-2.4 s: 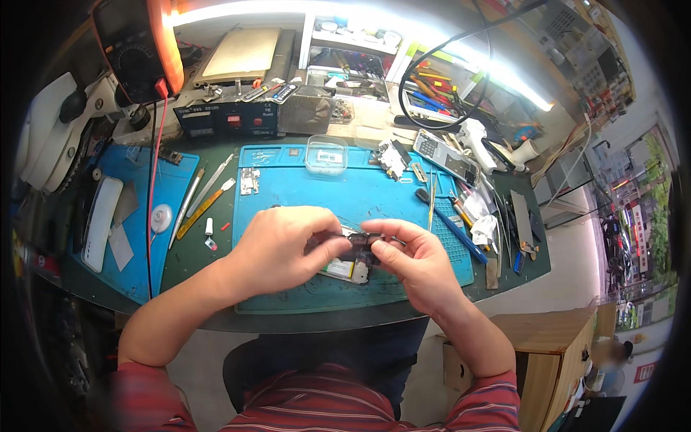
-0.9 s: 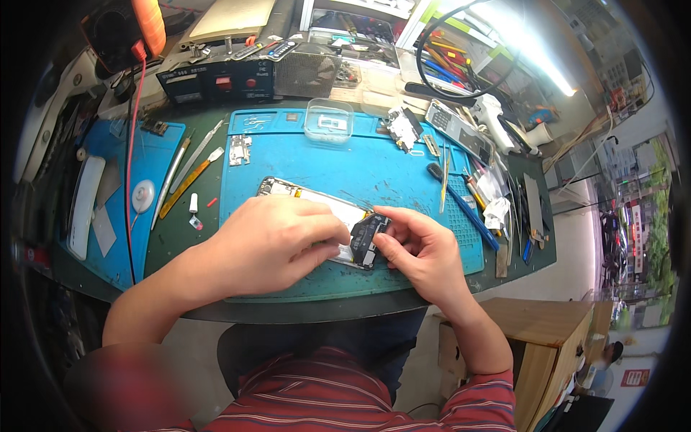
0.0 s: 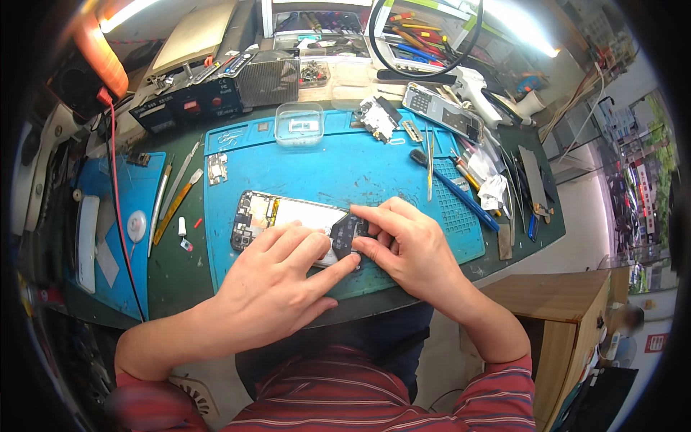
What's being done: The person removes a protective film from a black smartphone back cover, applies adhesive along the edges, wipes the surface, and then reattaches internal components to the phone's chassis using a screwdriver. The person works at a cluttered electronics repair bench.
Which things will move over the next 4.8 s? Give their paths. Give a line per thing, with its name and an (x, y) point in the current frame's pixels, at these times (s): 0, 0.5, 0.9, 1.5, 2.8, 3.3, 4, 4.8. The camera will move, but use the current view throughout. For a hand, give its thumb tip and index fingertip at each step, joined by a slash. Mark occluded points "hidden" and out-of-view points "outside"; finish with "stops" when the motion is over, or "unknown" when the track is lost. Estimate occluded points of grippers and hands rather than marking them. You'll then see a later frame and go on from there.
precision screwdriver: hidden hidden hidden hidden hidden (468, 150) (424, 272) (359, 258)
left hand: (325, 307)/(356, 263) (323, 310)/(357, 265) (322, 307)/(353, 264) (319, 309)/(352, 265) (306, 251)/(344, 231) (319, 263)/(350, 230) (316, 267)/(349, 238) (318, 267)/(351, 223)
right hand: (360, 245)/(357, 213) (385, 258)/(362, 224) (383, 261)/(360, 226) (369, 262)/(343, 223) (459, 176)/(464, 171) (477, 160)/(483, 155) (406, 275)/(411, 257) (349, 265)/(353, 254)

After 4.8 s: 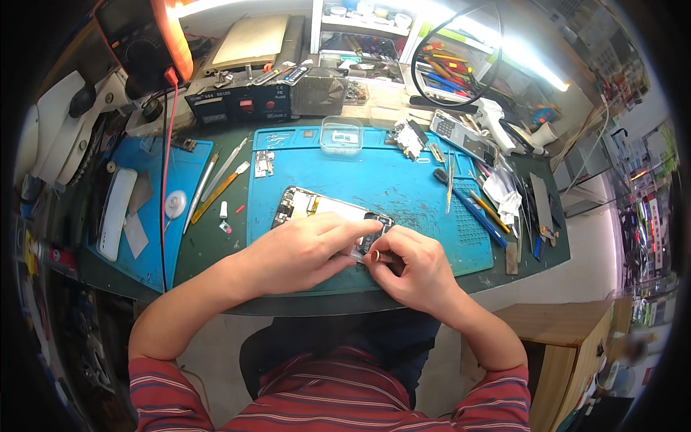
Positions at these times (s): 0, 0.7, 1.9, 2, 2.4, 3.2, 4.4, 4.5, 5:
opened smartphone chassis: (334, 219) (332, 221) (330, 225) (328, 223) (332, 229) (330, 224) (333, 226) (333, 226) (341, 231)
precision screwdriver: (382, 257) (376, 265) (387, 221) (382, 223) (376, 235) (377, 203) (380, 124) (384, 124) (399, 126)
left hand: (344, 262)/(380, 223) (347, 248)/(376, 210) (349, 272)/(357, 252) (345, 254)/(352, 234) (349, 226)/(359, 211) (351, 263)/(363, 225) (350, 243)/(375, 219) (350, 242)/(375, 216) (351, 225)/(357, 205)
right hand: (372, 263)/(377, 254) (372, 266)/(371, 256) (375, 224)/(375, 211) (373, 224)/(374, 214) (375, 229)/(379, 217) (366, 206)/(375, 204) (382, 122)/(389, 94) (384, 122)/(391, 93) (400, 122)/(413, 90)

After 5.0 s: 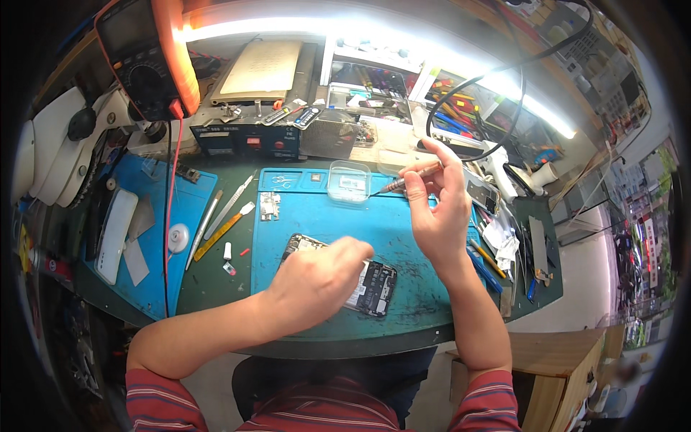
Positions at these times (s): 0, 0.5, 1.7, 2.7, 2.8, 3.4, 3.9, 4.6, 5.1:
precision screwdriver: (408, 178) (415, 232) (420, 272) (408, 270) (407, 269) (404, 270) (405, 271) (408, 271) (427, 199)
left hand: (354, 273)/(361, 255) (368, 254)/(361, 243) (357, 288)/(391, 275) (356, 330)/(381, 301) (356, 335)/(382, 304) (355, 329)/(383, 302) stops
right hand: (409, 175)/(424, 141) (412, 229)/(437, 191) (412, 273)/(426, 232) (396, 280)/(398, 237) (396, 278)/(398, 236) (393, 280)/(392, 236) (393, 278)/(392, 238) (404, 273)/(401, 236) (432, 194)/(445, 159)

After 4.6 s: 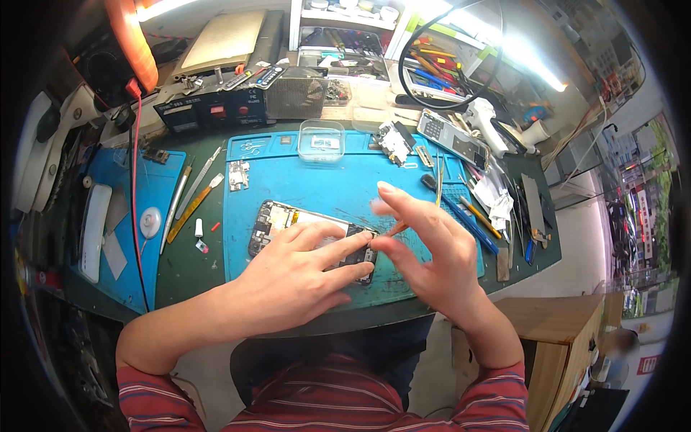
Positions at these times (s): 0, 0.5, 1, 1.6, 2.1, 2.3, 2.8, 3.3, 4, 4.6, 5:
precision screwdriver: (392, 231) (406, 148) (343, 130) (346, 133) (347, 129) (345, 130) (370, 130) (386, 182) (392, 227) (398, 272) (392, 272)
left hand: (339, 301)/(368, 269) (341, 298)/(370, 267) (347, 294)/(368, 260) (336, 231)/(336, 226) (340, 227)/(337, 220) (339, 227)/(336, 218) (328, 213)/(329, 191) (334, 213)/(331, 209) (344, 246)/(345, 233) (338, 283)/(369, 273) (339, 283)/(367, 272)
right hand: (388, 234)/(379, 191) (411, 141)/(423, 102) (347, 128)/(352, 104) (351, 129)/(359, 103) (351, 125)/(359, 104) (350, 125)/(357, 104) (376, 124)/(385, 100) (398, 171)/(403, 134) (393, 223)/(404, 170) (400, 266)/(402, 222) (397, 273)/(388, 234)

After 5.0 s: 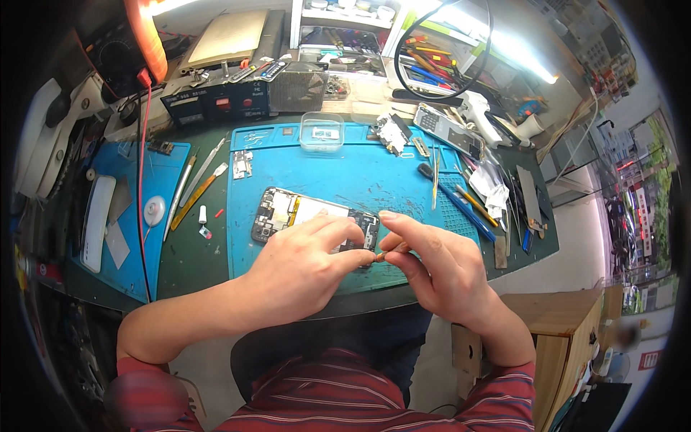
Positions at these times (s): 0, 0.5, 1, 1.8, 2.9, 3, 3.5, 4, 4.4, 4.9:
opened smartphone chassis: (315, 222) (316, 222) (315, 224) (315, 226) (318, 233) (324, 234) (326, 243) (283, 239) (299, 222) (301, 188)
black speaker cover module: (364, 232) (363, 235) (362, 239) (358, 239) (358, 239) (365, 232) (369, 241) (325, 233) (339, 214) (337, 178)
precision screwdriver: (391, 253) (393, 254) (390, 253) (390, 253) (443, 191) (447, 186) (444, 140) (421, 109) (429, 111) (429, 170)
left hand: (339, 268)/(367, 256) (337, 269)/(358, 254) (339, 267)/(363, 252) (337, 264)/(363, 249) (313, 266)/(349, 232) (320, 268)/(350, 230) (323, 275)/(358, 240) (278, 275)/(309, 232) (293, 257)/(325, 213) (287, 201)/(287, 186)

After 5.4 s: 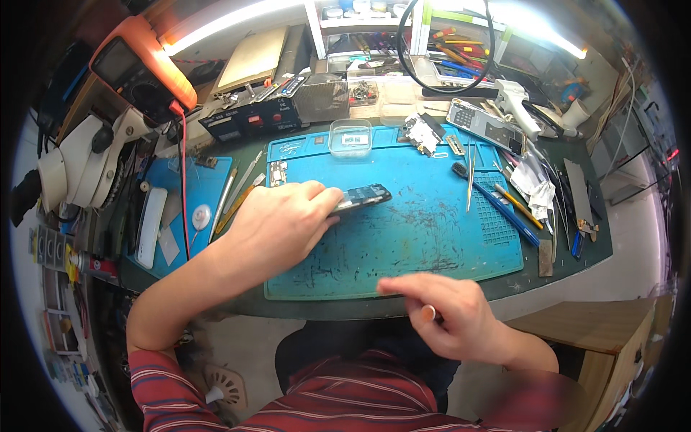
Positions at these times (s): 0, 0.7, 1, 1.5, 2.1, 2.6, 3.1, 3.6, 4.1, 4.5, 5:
opened smartphone chassis: (337, 203) (337, 225) (342, 230) (373, 240) (371, 238) stops
black speaker cover module: (369, 194) (376, 215) (381, 219) (416, 236) stops
precision screwdriver: (429, 313) (489, 231) (437, 122) (393, 120) (394, 118) (380, 147) (381, 145) (430, 155) (431, 183) (428, 184) (425, 185)
left hand: (329, 221)/(332, 201) (341, 265)/(357, 226) (341, 260)/(364, 230) (380, 277)/(397, 243) (356, 209)/(362, 197) (342, 186)/(339, 175) (342, 183)/(341, 182) (383, 199)/(388, 191) (386, 226)/(412, 207) (389, 226)/(410, 207) (390, 263)/(406, 234)
right hand: (418, 312)/(384, 283) (536, 173)/(472, 174) (433, 115)/(438, 89) (393, 118)/(397, 84) (394, 115)/(402, 80) (373, 144)/(389, 98) (380, 139)/(391, 94) (426, 152)/(440, 93) (426, 183)/(419, 136) (426, 186)/(411, 143) (426, 186)/(409, 141)

